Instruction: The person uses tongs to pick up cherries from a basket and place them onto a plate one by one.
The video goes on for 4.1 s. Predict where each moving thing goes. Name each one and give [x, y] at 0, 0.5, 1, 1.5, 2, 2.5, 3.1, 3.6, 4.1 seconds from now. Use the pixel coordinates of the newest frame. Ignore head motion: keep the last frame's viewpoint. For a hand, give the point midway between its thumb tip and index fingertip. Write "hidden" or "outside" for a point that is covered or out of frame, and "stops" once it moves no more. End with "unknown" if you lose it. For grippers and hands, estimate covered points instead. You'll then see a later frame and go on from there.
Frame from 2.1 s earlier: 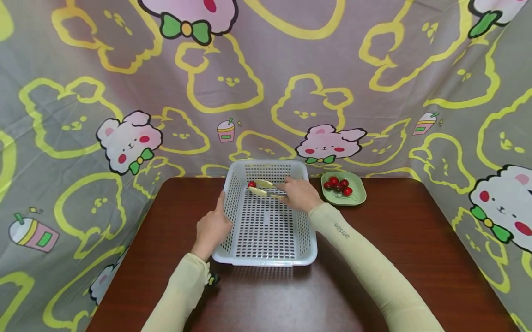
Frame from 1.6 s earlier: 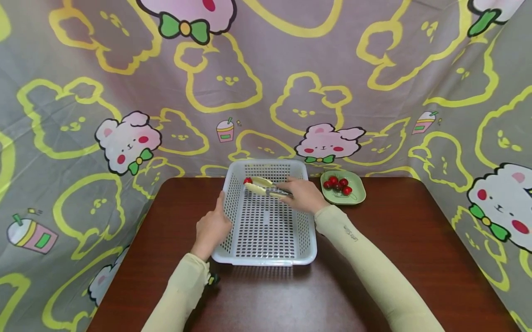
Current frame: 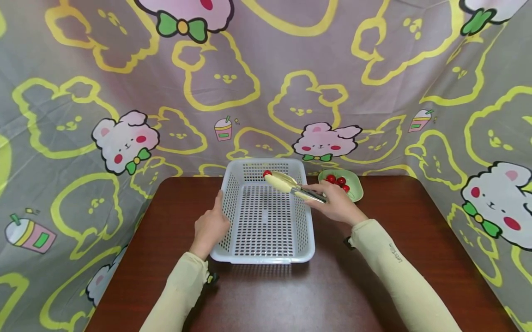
metal tongs with yellow tips: [294, 188] [308, 188] [319, 188] [333, 185] [346, 187] [358, 189] [367, 191] stops
red cherry: [267, 173] [280, 172] [290, 169] [306, 167] [321, 168] [335, 169] [349, 174] [351, 177] [351, 180]
right hand: [304, 196] [318, 196] [329, 196] [343, 195] [356, 196] [366, 197] [377, 200] stops

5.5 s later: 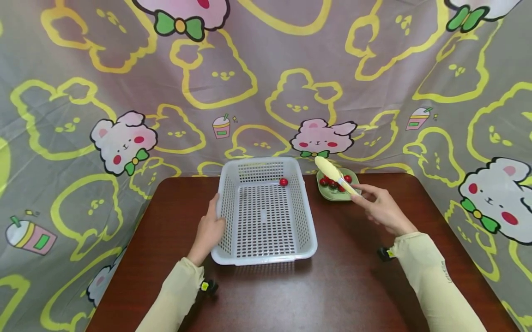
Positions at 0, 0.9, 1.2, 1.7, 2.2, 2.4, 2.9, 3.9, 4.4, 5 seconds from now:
metal tongs with yellow tips: [343, 183] [312, 198] [306, 202] [305, 197] [299, 198] [286, 202] [267, 199] [252, 196] [244, 195] [247, 197]
left hand: [218, 205] [217, 227] [202, 191] [201, 210] [201, 224] [206, 210] [209, 202] stops
right hand: [350, 192] [324, 208] [318, 210] [317, 205] [312, 205] [301, 207] [279, 203] [263, 198] [254, 198] [254, 200]

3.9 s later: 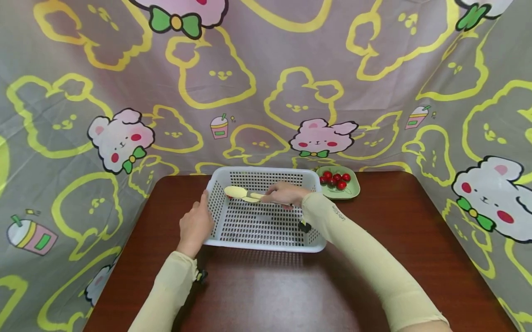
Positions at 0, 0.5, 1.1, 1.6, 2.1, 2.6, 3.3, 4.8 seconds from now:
metal tongs with yellow tips: [250, 196] [242, 195] [245, 197] [245, 197] [247, 194] [254, 190] [266, 185] [314, 186]
white perforated plastic basket: [263, 211] [263, 211] [263, 211] [263, 211] [263, 211] [263, 211] [263, 210] [252, 203]
left hand: [206, 201] [205, 201] [206, 201] [206, 201] [206, 202] [205, 202] [206, 202] [193, 199]
right hand: [261, 199] [252, 198] [252, 200] [252, 200] [254, 197] [263, 194] [276, 191] [325, 195]

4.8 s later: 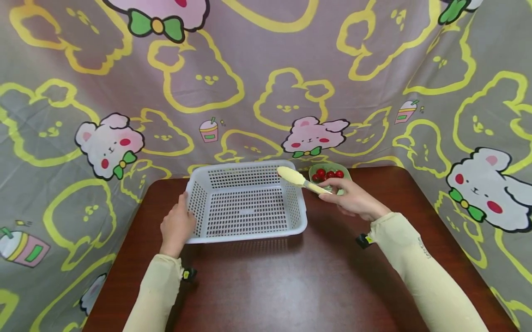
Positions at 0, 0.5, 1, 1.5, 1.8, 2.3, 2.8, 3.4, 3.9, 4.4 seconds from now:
metal tongs with yellow tips: [307, 184] [324, 183] [343, 186] [349, 190] [345, 193] [343, 194] [341, 195] [341, 195] [343, 190] [339, 187]
right hand: [318, 194] [335, 193] [352, 196] [358, 200] [354, 201] [351, 202] [350, 203] [350, 203] [350, 199] [346, 197]

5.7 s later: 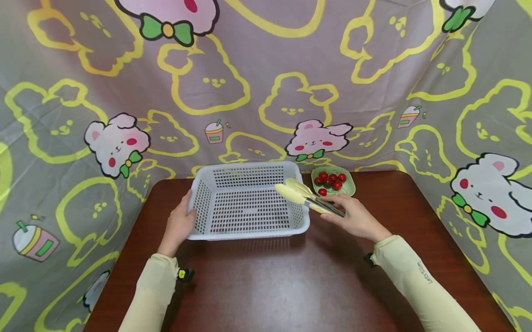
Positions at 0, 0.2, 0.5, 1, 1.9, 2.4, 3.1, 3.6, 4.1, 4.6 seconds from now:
metal tongs with yellow tips: [311, 199] [310, 199] [311, 200] [314, 199] [330, 195] [353, 197] [368, 206] [362, 220] [358, 228] [355, 229]
right hand: [320, 208] [320, 209] [320, 209] [323, 209] [338, 204] [362, 206] [381, 214] [376, 228] [371, 235] [368, 236]

